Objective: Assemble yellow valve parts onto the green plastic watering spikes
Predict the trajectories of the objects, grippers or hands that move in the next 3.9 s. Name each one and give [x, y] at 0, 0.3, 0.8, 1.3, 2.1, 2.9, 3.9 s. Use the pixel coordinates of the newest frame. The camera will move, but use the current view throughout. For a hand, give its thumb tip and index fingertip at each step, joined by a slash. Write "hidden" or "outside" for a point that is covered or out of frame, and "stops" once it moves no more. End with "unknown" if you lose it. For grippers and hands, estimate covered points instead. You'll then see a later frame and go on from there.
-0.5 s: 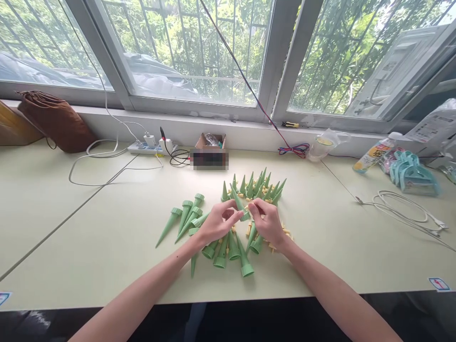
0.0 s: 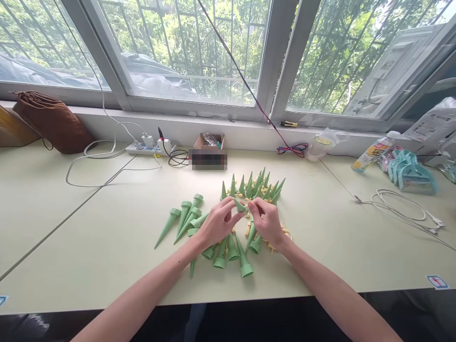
left hand: [244, 214]/[243, 213] [242, 206]/[242, 203] [240, 205]/[240, 224] [246, 216]/[235, 217] [243, 209]/[238, 212] [237, 200]/[242, 226] [242, 208]/[239, 211]

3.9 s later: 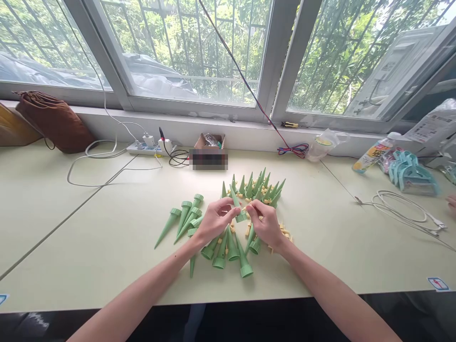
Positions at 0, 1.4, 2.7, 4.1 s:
left hand: [242, 209]/[239, 212] [244, 210]/[240, 223] [235, 197]/[238, 219] [245, 214]/[249, 206]

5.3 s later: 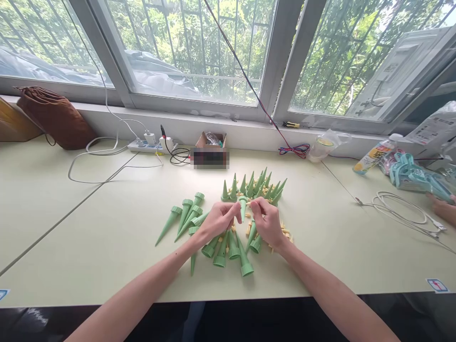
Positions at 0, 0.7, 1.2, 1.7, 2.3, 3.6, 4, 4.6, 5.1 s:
left hand: [241, 204]/[241, 224] [248, 217]/[242, 215] [245, 210]/[243, 207] [238, 200]/[245, 222] [243, 209]/[246, 206] [241, 203]/[241, 198] [235, 198]/[243, 225] [235, 198]/[243, 225] [241, 202]/[246, 223]

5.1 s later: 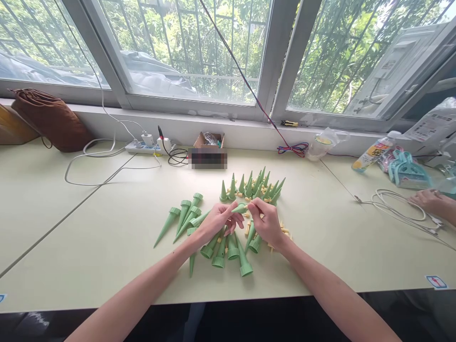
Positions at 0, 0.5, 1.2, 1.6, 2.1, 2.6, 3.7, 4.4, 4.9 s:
left hand: [239, 202]/[245, 223] [242, 207]/[241, 224] [246, 219]/[238, 219] [247, 217]/[239, 209] [247, 216]/[241, 208] [247, 215]/[240, 208] [242, 208]/[240, 202] [237, 198]/[245, 223] [243, 210]/[236, 220]

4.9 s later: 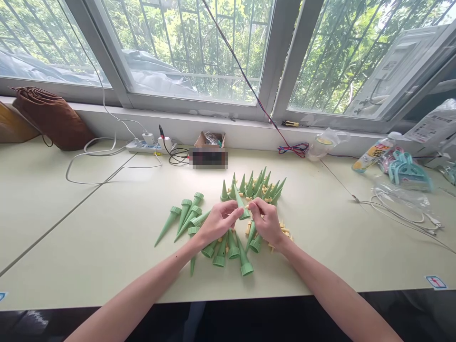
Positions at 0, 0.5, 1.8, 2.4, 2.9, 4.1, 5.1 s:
small yellow valve: [248, 206] [248, 204] [254, 199] [249, 201] stops
left hand: [244, 209]/[237, 219] [246, 214]/[245, 213] [239, 202]/[242, 204] [246, 213]/[232, 219] [244, 211]/[245, 196] [244, 214]/[248, 206] [241, 203]/[241, 223]

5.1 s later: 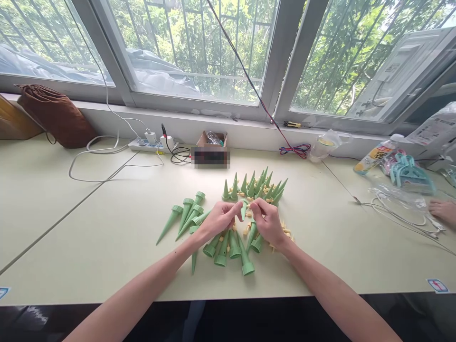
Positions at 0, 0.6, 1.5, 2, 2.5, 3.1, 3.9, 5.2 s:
left hand: [243, 203]/[242, 223] [247, 212]/[247, 204] [245, 208]/[246, 198] [236, 195]/[244, 220] [241, 201]/[248, 223] [247, 212]/[247, 219] [245, 214]/[252, 203] [247, 210]/[244, 219]

